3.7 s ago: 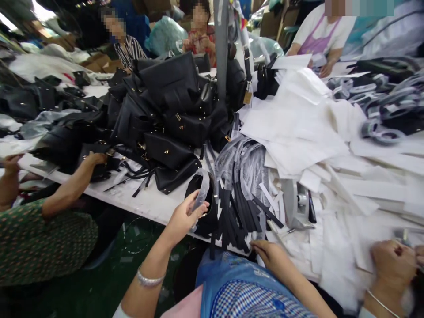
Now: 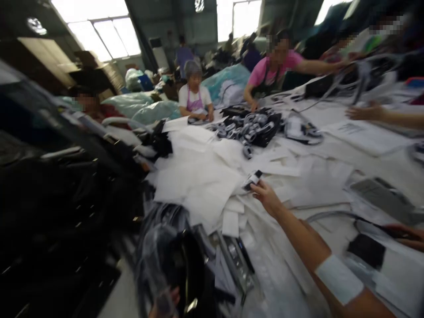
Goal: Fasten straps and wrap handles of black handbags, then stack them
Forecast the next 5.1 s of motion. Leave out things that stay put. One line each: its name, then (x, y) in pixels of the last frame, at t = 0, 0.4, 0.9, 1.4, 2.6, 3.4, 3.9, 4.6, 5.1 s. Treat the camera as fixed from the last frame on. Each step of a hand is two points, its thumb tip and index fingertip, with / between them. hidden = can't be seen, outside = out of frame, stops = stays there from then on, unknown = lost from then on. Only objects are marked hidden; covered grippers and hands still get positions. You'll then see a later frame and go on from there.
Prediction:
small white wrapping piece: (253, 181) (186, 305) outside outside outside outside outside outside outside
strip of adhesive tape: hidden hidden hidden hidden (221, 251) outside outside outside outside
right hand: (250, 185)/(247, 183) outside outside outside (210, 273)/(213, 267) outside outside outside outside

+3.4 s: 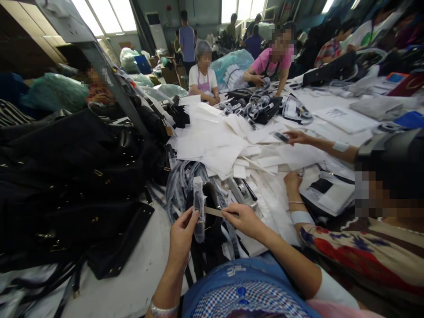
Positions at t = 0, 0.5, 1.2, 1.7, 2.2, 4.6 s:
black handbag with plastic-wrapped handle: (209, 219) (204, 223) (200, 218) (196, 215) (195, 211) (208, 218)
strip of adhesive tape: (213, 212) (201, 208) (194, 211) (202, 219) (201, 217) (201, 214)
left hand: (199, 211)/(197, 205) (205, 216)/(206, 210) (202, 215)/(185, 203) (201, 219)/(201, 213) (196, 221)/(198, 213) (202, 216)/(197, 210)
right hand: (224, 213)/(219, 215) (211, 216)/(210, 223) (207, 215)/(213, 225) (204, 220)/(201, 216) (200, 217)/(206, 219) (232, 212)/(231, 217)

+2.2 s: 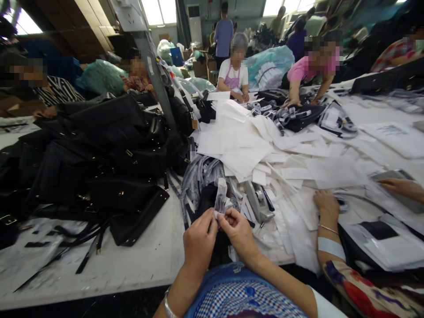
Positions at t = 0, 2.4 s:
black handbag with plastic-wrapped handle: (212, 208) (224, 217)
right hand: (217, 214)/(222, 218) (249, 217)/(246, 222)

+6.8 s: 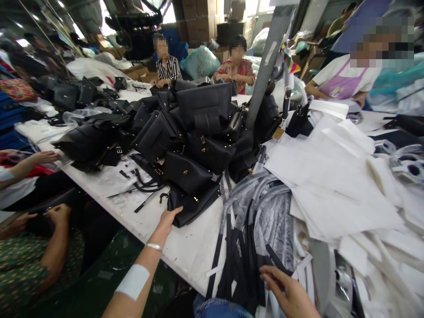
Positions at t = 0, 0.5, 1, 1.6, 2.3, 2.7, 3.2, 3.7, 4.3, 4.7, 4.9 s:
black handbag with gold zipper: (192, 203) (214, 245) (198, 239) (201, 233) (204, 235) (208, 230) (212, 235) (198, 234) stops
black strap in clear plastic sleeve: hidden hidden hidden hidden hidden hidden hidden (259, 229) (284, 287) (290, 271) (285, 244)
left hand: (181, 204)/(180, 205) (174, 256)/(177, 244) (160, 222)/(166, 219) (190, 219)/(191, 204) (199, 240)/(207, 217) (195, 230)/(201, 208) (199, 236)/(204, 217) (237, 247)/(236, 236) (294, 262)/(292, 263) (282, 235)/(284, 238) (278, 212)/(280, 214)

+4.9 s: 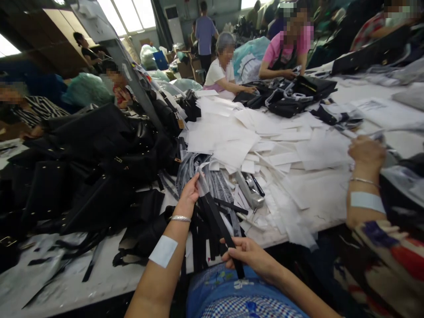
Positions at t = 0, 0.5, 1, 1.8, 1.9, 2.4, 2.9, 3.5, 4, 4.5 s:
black strap in clear plastic sleeve: (204, 187) (194, 191) (193, 245) (200, 267) (201, 265) (169, 261) (164, 246) (164, 215) (169, 209) (163, 212)
left hand: (197, 173)/(201, 174) (196, 177)/(197, 179) (174, 260)/(184, 267) (198, 272)/(199, 291) (189, 278)/(193, 274) (134, 299)/(158, 266) (151, 262)/(161, 250) (162, 212)/(160, 224) unknown
right hand: (227, 248)/(221, 243) (209, 227)/(207, 225) (210, 192)/(201, 197) (227, 205)/(219, 210) (228, 208)/(222, 210) (216, 220)/(211, 212) (196, 208)/(197, 211) (181, 204)/(180, 200) (171, 224)/(170, 211) (168, 220)/(174, 211)

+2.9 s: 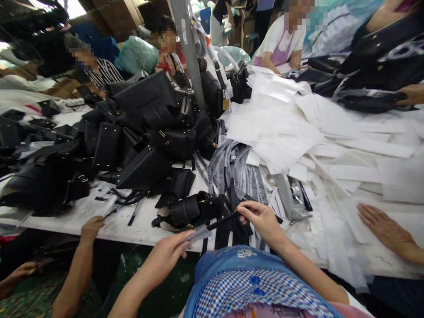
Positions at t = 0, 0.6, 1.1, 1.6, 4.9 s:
black handbag with gold zipper: (189, 211) (189, 211) (189, 211) (189, 211) (203, 216)
black strap in clear plastic sleeve: (200, 232) (199, 200) (202, 193) (198, 195) (159, 224)
left hand: (187, 242)/(195, 233) (199, 197)/(195, 208) unknown
right hand: (238, 207)/(237, 209) (217, 194)/(215, 188) (203, 208)/(202, 195) (201, 205)/(207, 196) (217, 208)/(218, 212)

